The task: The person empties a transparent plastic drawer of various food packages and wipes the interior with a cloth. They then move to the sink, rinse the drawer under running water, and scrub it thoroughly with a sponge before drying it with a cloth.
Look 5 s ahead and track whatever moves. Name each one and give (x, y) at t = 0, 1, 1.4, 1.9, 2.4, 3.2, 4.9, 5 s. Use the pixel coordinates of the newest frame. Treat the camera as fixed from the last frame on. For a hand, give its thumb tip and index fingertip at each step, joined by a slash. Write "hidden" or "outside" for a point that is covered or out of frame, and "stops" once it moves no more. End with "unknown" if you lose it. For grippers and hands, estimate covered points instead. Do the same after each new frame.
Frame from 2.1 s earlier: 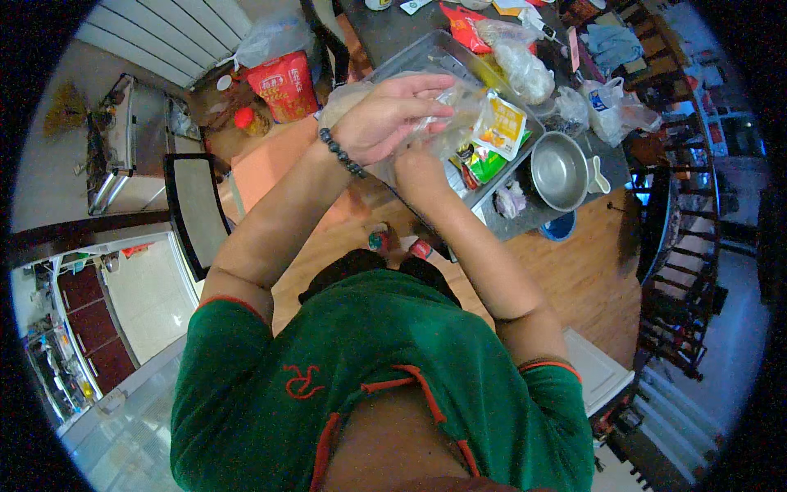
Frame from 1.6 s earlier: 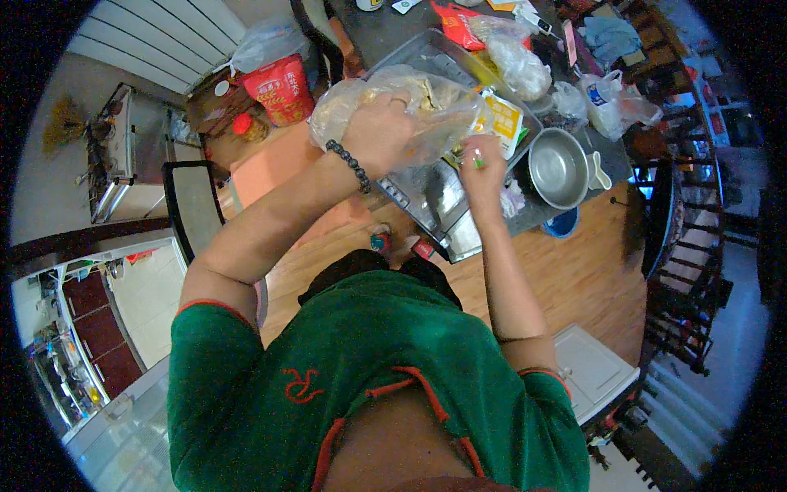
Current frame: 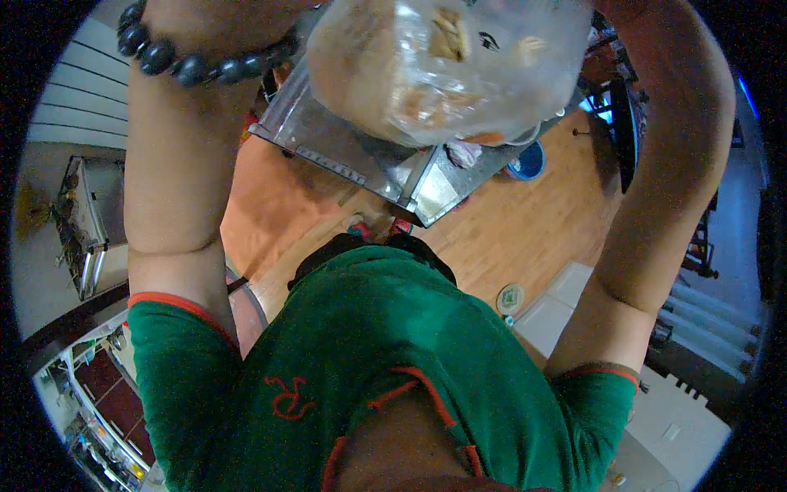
clear plastic bag of food with black print: (443, 68) (542, 222) (536, 248) (499, 263) (505, 268) (508, 264) (555, 195) (554, 194)

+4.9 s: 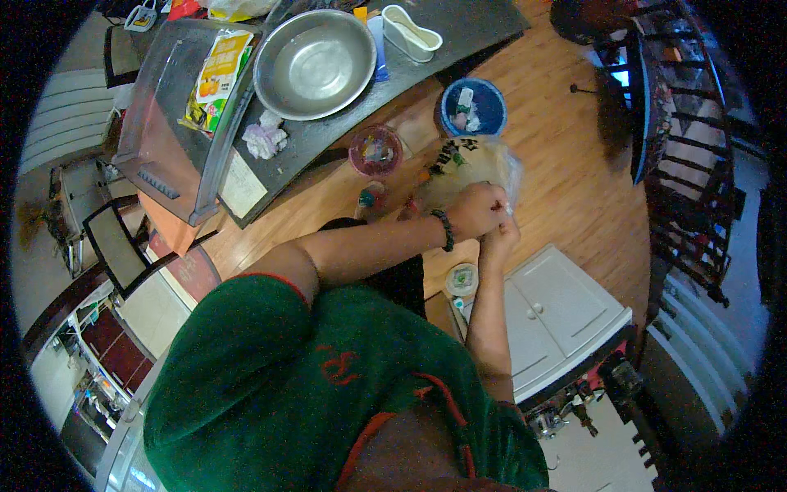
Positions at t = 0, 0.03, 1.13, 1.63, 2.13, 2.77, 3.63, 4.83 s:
clear plastic bag of food with black print: (470, 172) (469, 169) (512, 231) (534, 231) stops
small yellow packet with white border: (221, 65) (221, 65) (221, 65) (221, 65) (221, 65) (221, 65) (226, 58) (191, 77)
left hand: (505, 213)/(501, 209) (505, 209)/(502, 204) (389, 215)/(391, 209) (440, 249)/(443, 241) (448, 262)/(450, 255) (305, 258)/(298, 263) (195, 141)/(192, 132) (194, 80)/(209, 70)
right hand: (495, 209)/(490, 203) (497, 206)/(490, 202) (524, 245)/(523, 249) (542, 252)/(539, 253) (509, 260)/(508, 262) (445, 229)/(440, 227) (240, 91)/(236, 61) (221, 60)/(224, 55)

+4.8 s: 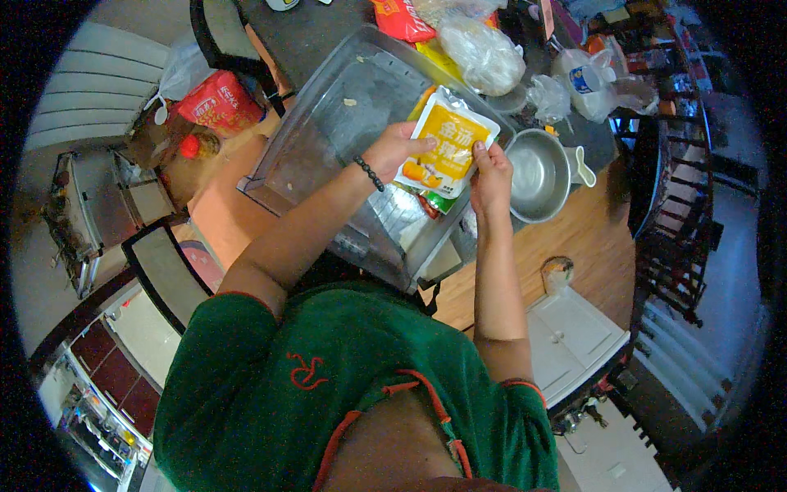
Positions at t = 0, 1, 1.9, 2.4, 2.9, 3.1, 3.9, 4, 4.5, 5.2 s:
small yellow packet with white border: (446, 144) (459, 153) (521, 155) (527, 162) (528, 170) (528, 164) (541, 168) (537, 167) (547, 162) (562, 167)
crumpled white and lilac cloth: (470, 223) (488, 214) (520, 177) (529, 169) (536, 170) (541, 171) (544, 170) (542, 168) (539, 178) (548, 174)
left hand: (436, 142)/(444, 135) (442, 138)/(451, 132) (509, 151)/(516, 155) (523, 153)/(524, 155) (522, 151)/(523, 158) (520, 151)/(521, 151) (534, 165)/(537, 158) (534, 164)/(537, 157) (537, 157)/(543, 154) (552, 155)/(559, 153)
right hand: (479, 143)/(472, 133) (493, 222)/(495, 207) (512, 174)/(520, 159) (521, 171)/(528, 159) (528, 171)/(538, 159) (514, 179)/(523, 160) (545, 149)/(541, 146) (545, 147)/(540, 145) (553, 157)/(543, 159) (560, 159)/(556, 148)

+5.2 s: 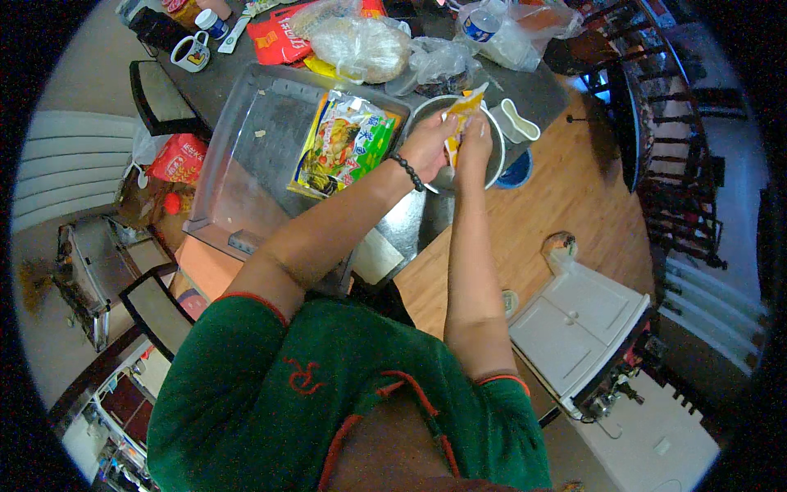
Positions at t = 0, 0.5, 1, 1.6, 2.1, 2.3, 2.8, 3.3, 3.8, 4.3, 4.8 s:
small yellow packet with white border: (462, 121) (465, 129) (429, 103) (322, 36) (315, 48) stops
green and silver food packet: (346, 143) (346, 143) (346, 143) (346, 143) (354, 150) (347, 149) (335, 148) (332, 151) stops
crumpled white and lilac cloth: (462, 137) (490, 142) (450, 120) (458, 158) (399, 162) (420, 162) (425, 195) (379, 215) stops
left hand: (453, 114)/(465, 110) (442, 105)/(437, 102) (435, 103)/(468, 113) (345, 21)/(326, 19) (344, 143)/(329, 137) (341, 144)/(336, 134) (318, 147)/(322, 133) (314, 154)/(317, 136) (317, 165)/(323, 146) (329, 182)/(336, 156) (322, 188)/(331, 164)
right hand: (474, 116)/(472, 108) (473, 131)/(480, 124) (445, 117)/(455, 101) (480, 137)/(470, 133) (403, 149)/(402, 142) (422, 149)/(421, 145) (421, 181)/(424, 176) (378, 153)/(381, 126) (363, 137)/(368, 129) (354, 120)/(361, 115) (361, 95)/(365, 101)

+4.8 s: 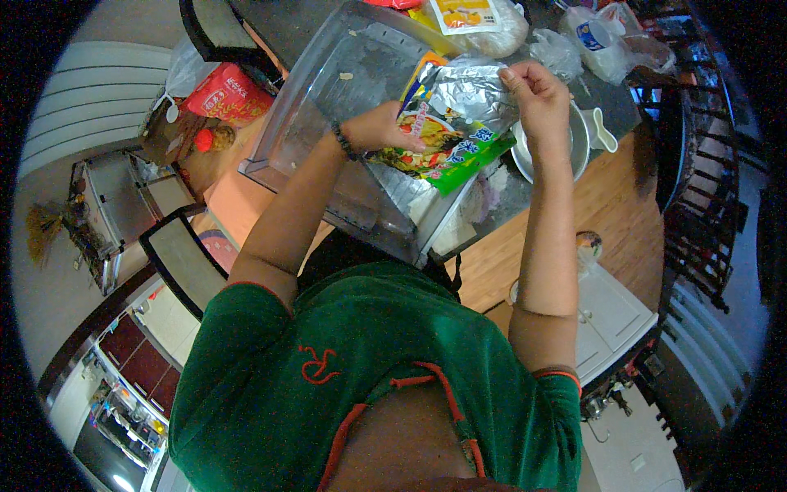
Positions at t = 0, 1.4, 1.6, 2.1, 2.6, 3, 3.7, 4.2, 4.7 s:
green and silver food packet: (453, 123) (427, 140) (421, 108) outside (473, 8) (473, 8) hidden hidden hidden
large yellow-orange packet with meat picture: (427, 66) (427, 66) (427, 66) (427, 66) (447, 106) (443, 114) outside outside outside
crumpled white and lilac cloth: (486, 194) (486, 194) (486, 194) (486, 194) (486, 194) (486, 194) (486, 194) (486, 190) (480, 121)
left hand: (425, 151)/(433, 128) (433, 118)/(441, 105) (426, 77)/(436, 70) outside (416, 99)/(401, 83) (434, 110)/(428, 105) outside outside (363, 2)/(372, 2)
right hand: (501, 73)/(501, 79) (444, 121)/(450, 119) (458, 85)/(461, 84) (545, 144)/(537, 144) (498, 180)/(497, 177) (485, 175)/(484, 170) (501, 181)/(498, 179) (483, 217)/(483, 201) (499, 145)/(504, 133)

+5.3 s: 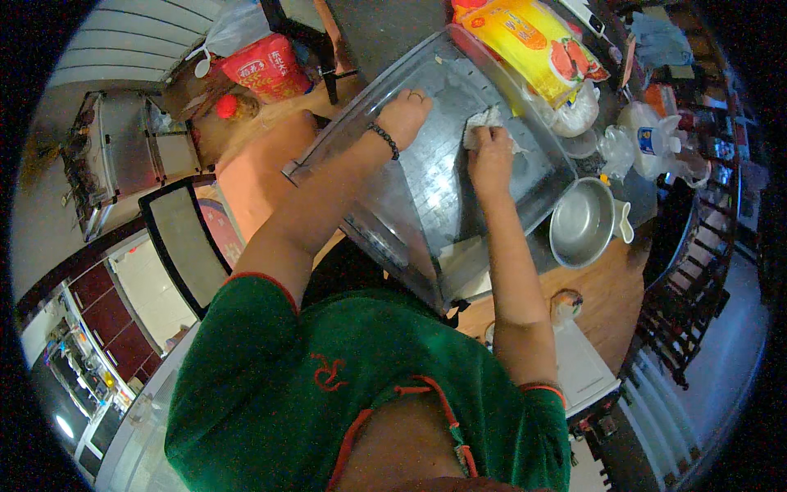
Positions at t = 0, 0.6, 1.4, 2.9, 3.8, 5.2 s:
transparent plastic drawer: (437, 166) (432, 162) (431, 192) (435, 193) (440, 200) (456, 190)
crumpled white and lilac cloth: (484, 127) (378, 131) (421, 137) (337, 236) (517, 235) (612, 237)
left hand: (418, 112)/(422, 106) (359, 114)/(359, 98) (364, 143)/(362, 126) (380, 131)/(375, 114) (377, 141)/(375, 121) (363, 137)/(354, 115)
right hand: (479, 150)/(481, 128) (387, 145)/(379, 129) (443, 137)/(440, 124) (358, 218)/(340, 208) (529, 224)/(528, 202) (637, 225)/(633, 226)

